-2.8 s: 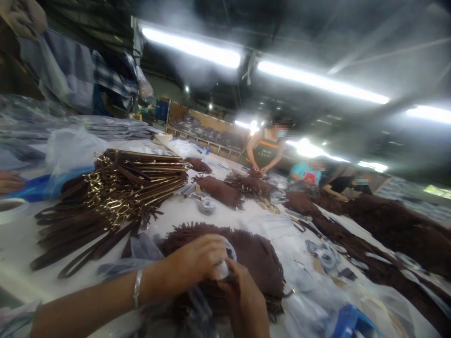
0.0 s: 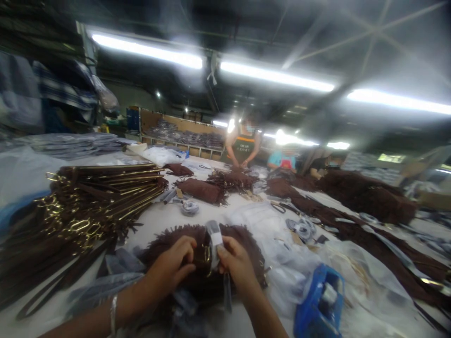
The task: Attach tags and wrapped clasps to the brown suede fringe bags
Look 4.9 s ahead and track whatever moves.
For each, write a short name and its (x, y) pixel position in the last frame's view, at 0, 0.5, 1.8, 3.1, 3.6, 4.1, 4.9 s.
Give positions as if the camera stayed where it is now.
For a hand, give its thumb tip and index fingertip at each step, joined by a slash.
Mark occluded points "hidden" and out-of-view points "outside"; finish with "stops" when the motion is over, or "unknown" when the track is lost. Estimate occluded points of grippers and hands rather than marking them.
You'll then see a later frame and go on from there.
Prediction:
coiled strap in plastic wrap: (214, 244) (214, 242) (202, 276) hidden hidden hidden hidden
brown suede fringe bag: (203, 246) (209, 251) (204, 245) (208, 257) (208, 248) stops
left hand: (189, 265)/(192, 265) (199, 257)/(203, 258) (185, 250)/(191, 252) (243, 260)/(254, 255) (188, 269)/(207, 250) (197, 299)/(204, 256) (186, 283)/(197, 275)
right hand: (218, 241)/(215, 239) (224, 281)/(227, 290) (218, 257)/(218, 264) (252, 267)/(250, 271) (252, 265)/(253, 269) (252, 268)/(253, 271) (254, 270)/(253, 274)

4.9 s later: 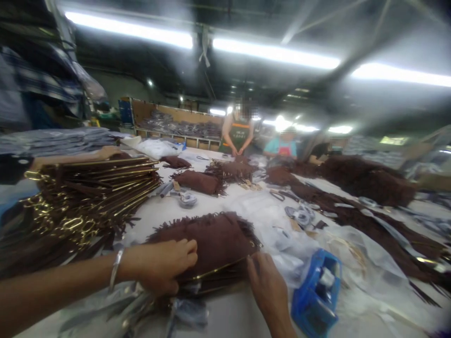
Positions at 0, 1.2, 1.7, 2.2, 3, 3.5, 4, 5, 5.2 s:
brown suede fringe bag: (208, 242) (203, 250) (204, 247) (205, 241) (198, 250) (192, 233) stops
kraft paper tag with string: hidden hidden hidden hidden hidden hidden hidden (343, 207) (336, 199)
clear plastic bag of tags: (356, 258) (356, 258) (356, 258) (356, 258) (356, 258) (367, 249) (365, 255) (353, 256) (373, 247)
left hand: (183, 277)/(193, 267) (252, 251)/(247, 245) (253, 244)/(249, 239) (181, 239)/(184, 237) unknown

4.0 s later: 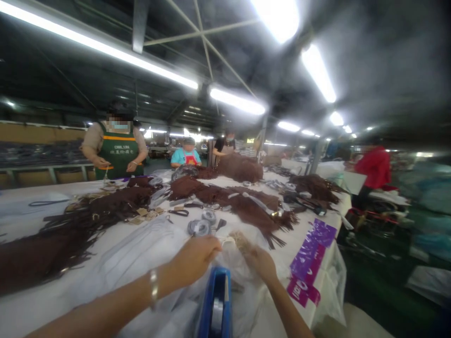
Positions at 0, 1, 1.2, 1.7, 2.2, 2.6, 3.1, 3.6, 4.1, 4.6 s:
kraft paper tag with string: hidden (211, 213) (197, 211) outside hidden hidden hidden hidden hidden hidden
clear plastic bag of tags: (238, 252) (237, 251) (235, 247) (224, 269) (224, 269) hidden hidden hidden hidden hidden
left hand: (214, 253)/(218, 259) (211, 209)/(209, 213) (195, 209)/(193, 212) outside unknown
right hand: (245, 252)/(249, 258) (260, 250)/(255, 250) (234, 254)/(229, 265) (151, 262)/(148, 262) unknown

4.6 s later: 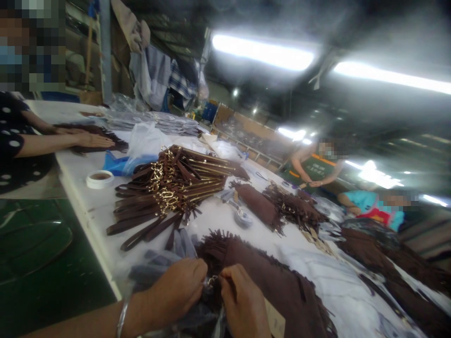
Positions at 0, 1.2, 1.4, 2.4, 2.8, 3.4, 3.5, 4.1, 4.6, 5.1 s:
kraft paper tag with string: (275, 319) (273, 313) (272, 310) (276, 313) (275, 314) hidden hidden hidden hidden hidden
left hand: (201, 282)/(204, 284) (194, 288)/(205, 288) (203, 288)/(209, 286) (213, 280)/(216, 284) (212, 281)/(213, 280) (210, 260)/(208, 269) (211, 257)/(210, 265) (222, 271)/(218, 272) (221, 265)/(215, 272) (222, 267)/(216, 272)
right hand: (226, 280)/(222, 285) (229, 284)/(219, 286) (228, 284)/(212, 283) (227, 280)/(219, 286) (227, 281)/(219, 287) (230, 276)/(222, 280) (227, 271)/(220, 273) (226, 266)/(228, 271) stops

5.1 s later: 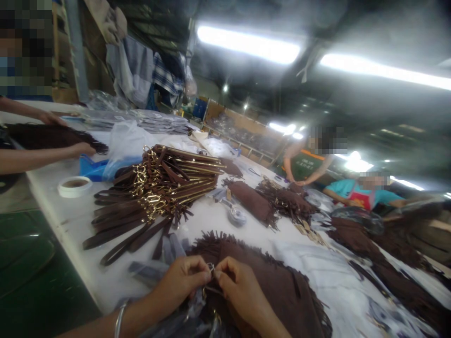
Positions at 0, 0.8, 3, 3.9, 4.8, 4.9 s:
brown suede fringe bag: (268, 284) (268, 284) (275, 190) (252, 196) (248, 194) (248, 194)
left hand: (213, 274)/(208, 280) (206, 292)/(222, 273) (258, 186)/(267, 184) (252, 207)/(264, 208) unknown
right hand: (221, 273)/(218, 280) (238, 319)/(227, 304) (298, 232)/(297, 222) unknown

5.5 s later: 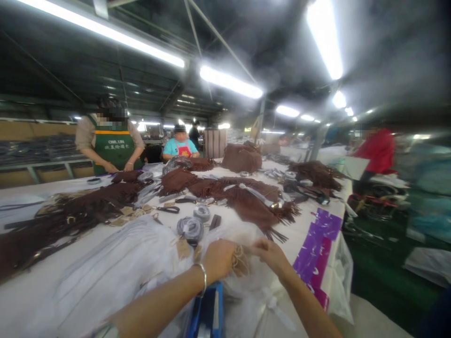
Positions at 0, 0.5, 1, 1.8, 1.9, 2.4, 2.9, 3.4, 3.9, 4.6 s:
kraft paper tag with string: hidden (267, 232) (275, 232) outside outside hidden hidden hidden hidden hidden
clear plastic bag of tags: (240, 258) (240, 256) (234, 262) (215, 281) (215, 281) hidden hidden hidden hidden hidden
right hand: (254, 249)/(253, 251) (276, 230)/(275, 230) (286, 226)/(286, 225) outside outside unknown

